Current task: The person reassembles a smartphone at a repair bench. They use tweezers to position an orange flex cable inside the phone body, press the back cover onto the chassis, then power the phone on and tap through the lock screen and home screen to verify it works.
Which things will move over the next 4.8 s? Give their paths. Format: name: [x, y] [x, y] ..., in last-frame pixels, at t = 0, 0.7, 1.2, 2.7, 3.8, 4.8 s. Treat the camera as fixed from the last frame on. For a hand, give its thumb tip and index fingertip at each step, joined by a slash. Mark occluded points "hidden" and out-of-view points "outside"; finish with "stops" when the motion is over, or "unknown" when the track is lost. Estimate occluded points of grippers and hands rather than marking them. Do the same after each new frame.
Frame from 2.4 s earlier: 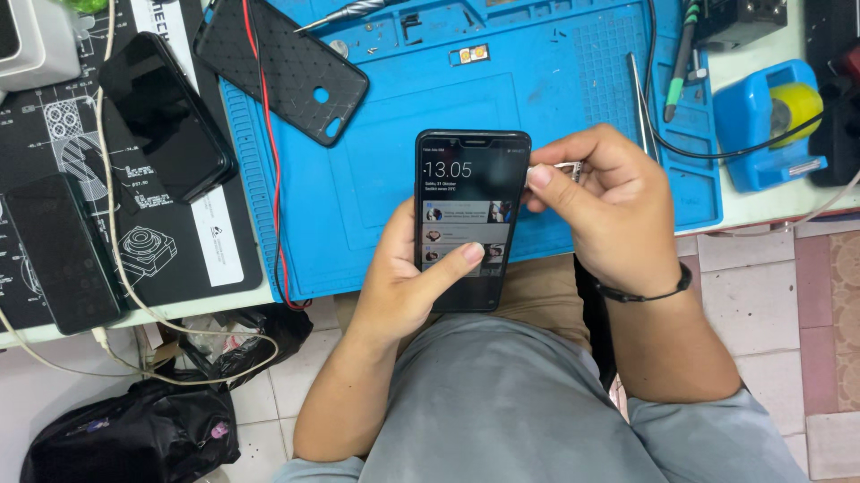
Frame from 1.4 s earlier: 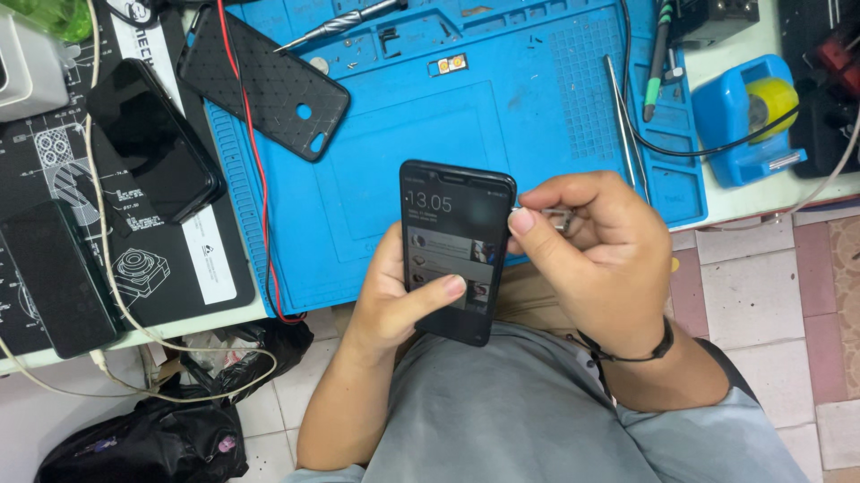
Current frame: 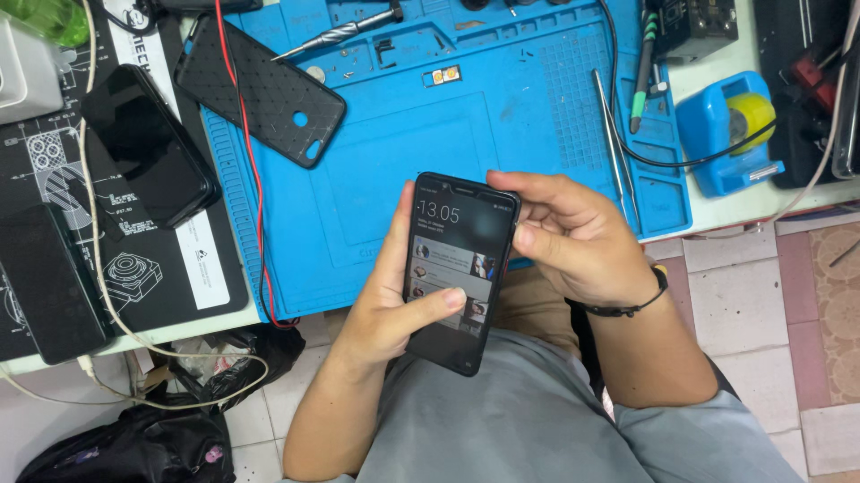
black smartphone with lit screen: [458, 271] [453, 168] [459, 174] [454, 177] [453, 188] [424, 274]
left hand: [460, 296]/[416, 184] [396, 180]/[432, 134] [407, 189]/[450, 162] [406, 198]/[449, 165] [422, 227]/[421, 168] [406, 331]/[384, 217]
right hand: [520, 235]/[494, 178] [421, 256]/[510, 130] [429, 245]/[517, 135] [432, 256]/[502, 133] [450, 285]/[481, 140] [460, 361]/[442, 217]

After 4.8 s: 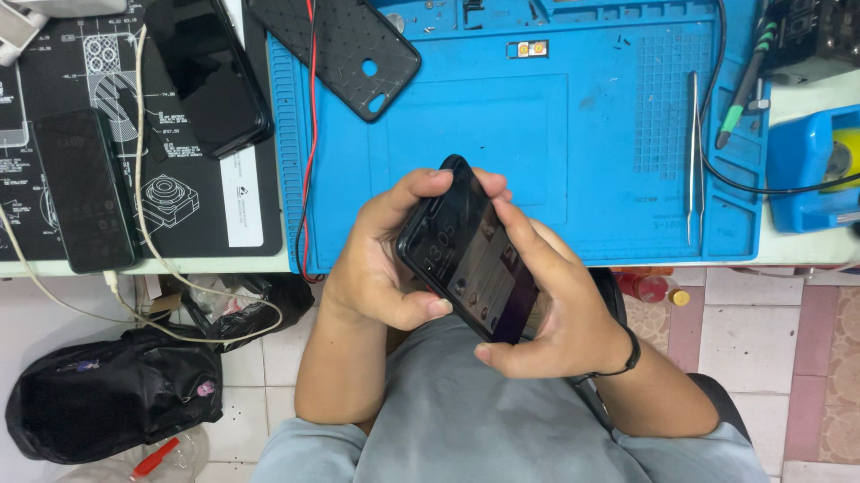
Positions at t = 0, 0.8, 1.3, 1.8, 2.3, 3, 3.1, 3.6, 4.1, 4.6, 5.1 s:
black smartphone with lit screen: [473, 255] [471, 261] [470, 260] [500, 158] [490, 147] [493, 150] [493, 152] [497, 153] [491, 153] stops
left hand: [445, 309]/[449, 188] [430, 303]/[441, 189] [430, 294]/[447, 185] [436, 198]/[482, 142] [440, 175]/[474, 124] [466, 193]/[472, 135] [472, 191]/[474, 142] [473, 191]/[478, 148] [464, 200]/[471, 145] [450, 189]/[475, 139] [437, 180]/[482, 152]
right hand: [486, 349]/[501, 199] [486, 358]/[497, 206] [485, 356]/[495, 204] [476, 247]/[570, 120] [527, 182]/[524, 124] [505, 200]/[514, 163] [506, 203]/[515, 163] [510, 210]/[518, 165] [511, 214]/[516, 160] [507, 207]/[518, 148] [533, 184]/[524, 149]

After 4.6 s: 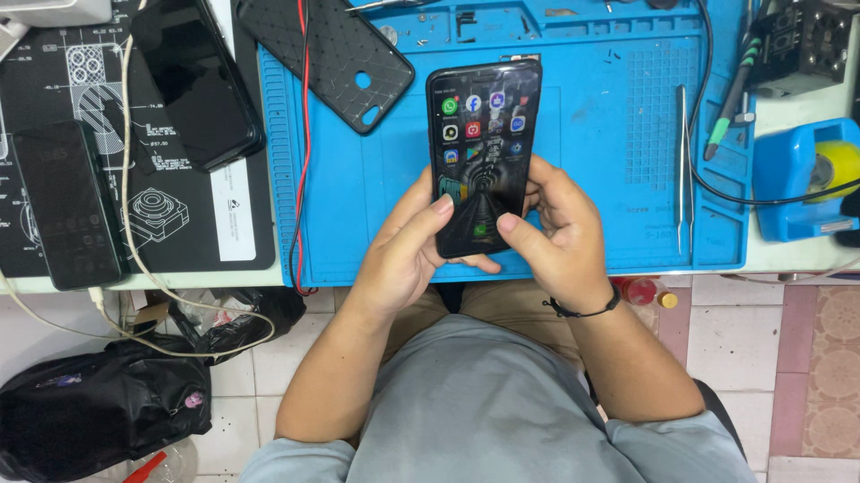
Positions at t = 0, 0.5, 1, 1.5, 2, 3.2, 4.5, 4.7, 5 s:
black smartphone with lit screen: [481, 160] [482, 164] [484, 166] [497, 176] [490, 165] [481, 164] [477, 170] [485, 174] [482, 198]
left hand: [444, 200]/[468, 150] [431, 192]/[475, 163] [433, 193]/[476, 166] [443, 200]/[483, 169] [422, 180]/[478, 159] [416, 182]/[473, 155] [458, 227]/[469, 183] [470, 229]/[472, 188] [443, 200]/[423, 157]
right hand: [500, 217]/[510, 158] [525, 195]/[516, 159] [528, 197]/[521, 172] [559, 131]/[566, 100] [491, 230]/[505, 186] [501, 208]/[513, 204] [462, 264]/[510, 151] [482, 275]/[517, 158] [490, 297]/[514, 183]

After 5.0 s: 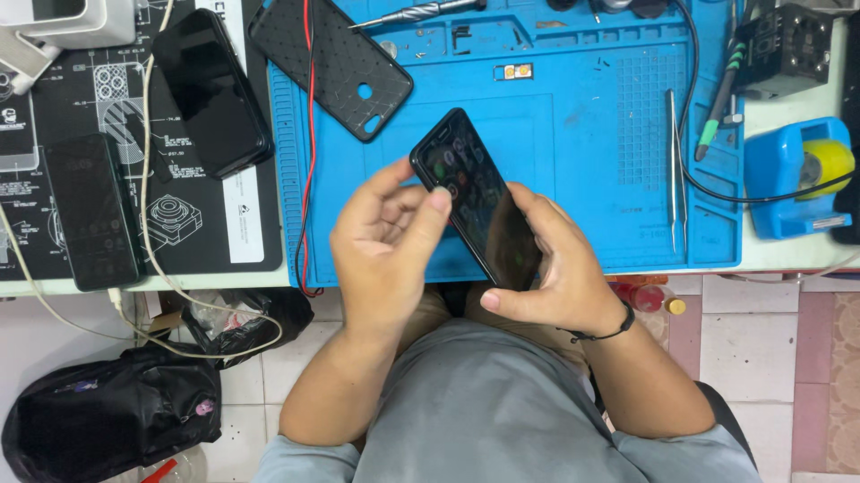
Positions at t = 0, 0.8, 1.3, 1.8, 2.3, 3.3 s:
black smartphone with lit screen: [480, 201] [508, 185] [505, 168] [506, 148] [500, 152] [507, 160]
left hand: [441, 202]/[422, 162] [468, 238]/[453, 173] [465, 234]/[472, 187] [459, 204]/[478, 159] [452, 202]/[476, 165] [456, 206]/[477, 167]
right hand: [489, 298]/[512, 187] [485, 269]/[565, 161] [485, 280]/[568, 159] [485, 213]/[549, 155] [536, 193]/[545, 155] [516, 208]/[544, 164]

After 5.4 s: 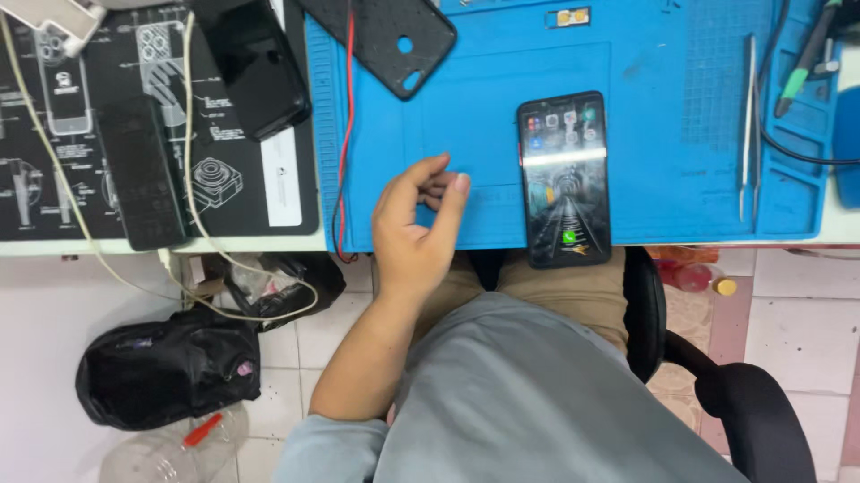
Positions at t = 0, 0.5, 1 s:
left hand: [463, 186]/[444, 161] [457, 192]/[441, 172] [374, 200]/[361, 177]

